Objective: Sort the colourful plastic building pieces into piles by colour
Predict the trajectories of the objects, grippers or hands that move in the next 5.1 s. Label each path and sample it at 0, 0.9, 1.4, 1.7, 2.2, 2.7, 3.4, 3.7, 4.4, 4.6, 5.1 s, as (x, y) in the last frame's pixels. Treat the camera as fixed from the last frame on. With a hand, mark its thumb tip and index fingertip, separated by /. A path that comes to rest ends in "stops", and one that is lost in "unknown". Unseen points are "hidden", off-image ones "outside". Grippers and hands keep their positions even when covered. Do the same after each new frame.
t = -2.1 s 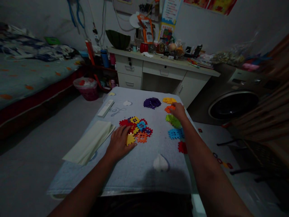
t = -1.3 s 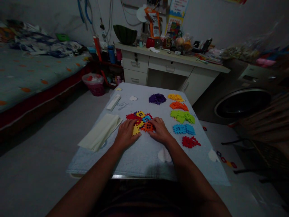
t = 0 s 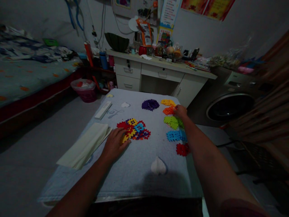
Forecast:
red square piece with holes: (145, 134) (146, 133) (150, 130) (171, 129) (190, 148) (190, 150) (189, 150) (189, 150) hidden hidden hidden
purple toothed piece: (140, 135) (140, 135) (140, 135) (140, 135) (140, 135) (140, 135) (143, 135) (146, 131) (152, 108) stops
left hand: (129, 140)/(128, 131) (125, 139)/(126, 129) (127, 139)/(126, 129) (123, 140)/(127, 130) (123, 140)/(126, 130) (122, 139)/(126, 132) (122, 139)/(125, 132) (121, 137)/(124, 129) stops
right hand: (175, 111)/(175, 110) (145, 139)/(143, 129) (155, 134)/(148, 127) (172, 133)/(168, 124) (195, 155)/(189, 143) (194, 156)/(189, 145) (148, 138)/(145, 135) (150, 133)/(147, 133) (152, 109)/(151, 107) (153, 109)/(153, 106) (151, 117)/(149, 114)

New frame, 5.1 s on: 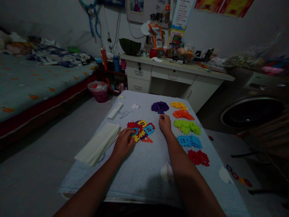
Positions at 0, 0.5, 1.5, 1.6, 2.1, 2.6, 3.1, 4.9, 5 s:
blue square piece with window holes: (149, 129) (148, 129) (167, 122) (173, 124) (192, 139) (191, 140) hidden hidden hidden
right hand: (161, 120)/(159, 116) (149, 129)/(148, 126) (171, 120)/(170, 118) (177, 123)/(175, 120) (195, 138)/(193, 136) (192, 134)/(189, 131) (147, 143)/(147, 136) unknown

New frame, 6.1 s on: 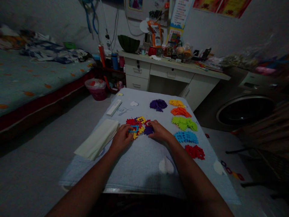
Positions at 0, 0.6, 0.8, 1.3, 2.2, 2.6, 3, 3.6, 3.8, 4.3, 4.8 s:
solid purple square piece: (149, 130) (151, 117) (157, 106) (159, 105) hidden hidden hidden hidden hidden hidden hidden
red piece with round hole: (149, 124) (149, 124) (149, 124) (149, 124) (149, 124) (152, 120) (173, 132) (190, 149) (191, 150) hidden hidden
right hand: (149, 136)/(147, 126) (156, 119)/(157, 116) (160, 108)/(163, 107) (161, 109)/(164, 107) (147, 128)/(149, 123) (154, 121)/(153, 123) (177, 127)/(175, 128) (192, 147)/(190, 150) (194, 147)/(192, 149) (153, 136)/(151, 133) (138, 135)/(135, 130)

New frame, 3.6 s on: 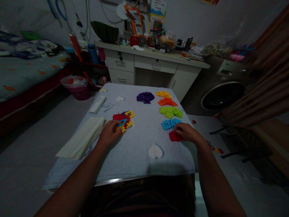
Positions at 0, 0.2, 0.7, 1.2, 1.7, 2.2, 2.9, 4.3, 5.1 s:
blue square frame piece: (122, 123) (122, 123) (122, 123) (122, 124) (139, 116) (178, 120) hidden hidden hidden
red square piece with window holes: hidden hidden hidden hidden (128, 122) (128, 122) (128, 122) (132, 120) (170, 128)
left hand: (121, 128)/(121, 124) (121, 129)/(121, 124) (120, 128)/(120, 123) (118, 129)/(120, 122) (119, 129)/(120, 123) (122, 129)/(122, 125) (125, 134)/(124, 123) (123, 131)/(122, 123) (123, 131)/(124, 125)
right hand: (177, 132)/(176, 134) (179, 131)/(178, 134) (141, 127)/(139, 125) (126, 128)/(123, 124) (143, 115)/(141, 115) (183, 118)/(180, 118) (158, 118)/(156, 116) (137, 119)/(135, 118) (172, 124)/(170, 125)

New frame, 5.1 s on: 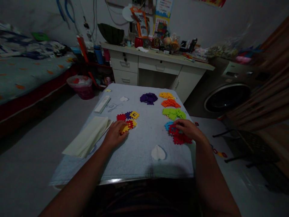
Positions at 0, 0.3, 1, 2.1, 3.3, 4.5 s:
red square piece with window holes: (174, 130) (186, 134) (186, 136) (186, 137) hidden hidden
yellow square piece with holes: (134, 115) (134, 115) (134, 115) (134, 115) (140, 109) (167, 94)
right hand: (176, 126)/(174, 127) (188, 132)/(185, 132) (188, 134)/(185, 132) (146, 127)/(143, 125) (142, 113)/(142, 109) (169, 96)/(168, 95)

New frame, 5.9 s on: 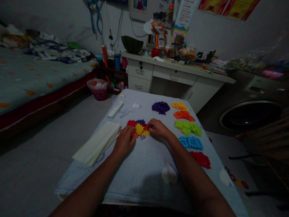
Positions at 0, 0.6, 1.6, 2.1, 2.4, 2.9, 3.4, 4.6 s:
red square piece with window holes: (146, 127) (161, 124) (192, 147) (192, 159) (191, 158) stops
solid yellow square piece: (139, 129) (145, 134) (145, 134) (145, 134) (145, 134) (144, 134) (169, 115) (183, 105)
right hand: (150, 130)/(147, 130) (166, 120)/(163, 122) (199, 145)/(196, 144) (198, 155)/(194, 156) (174, 145)/(171, 143) (145, 141)/(144, 136) (172, 115)/(170, 114) (184, 102)/(185, 102)

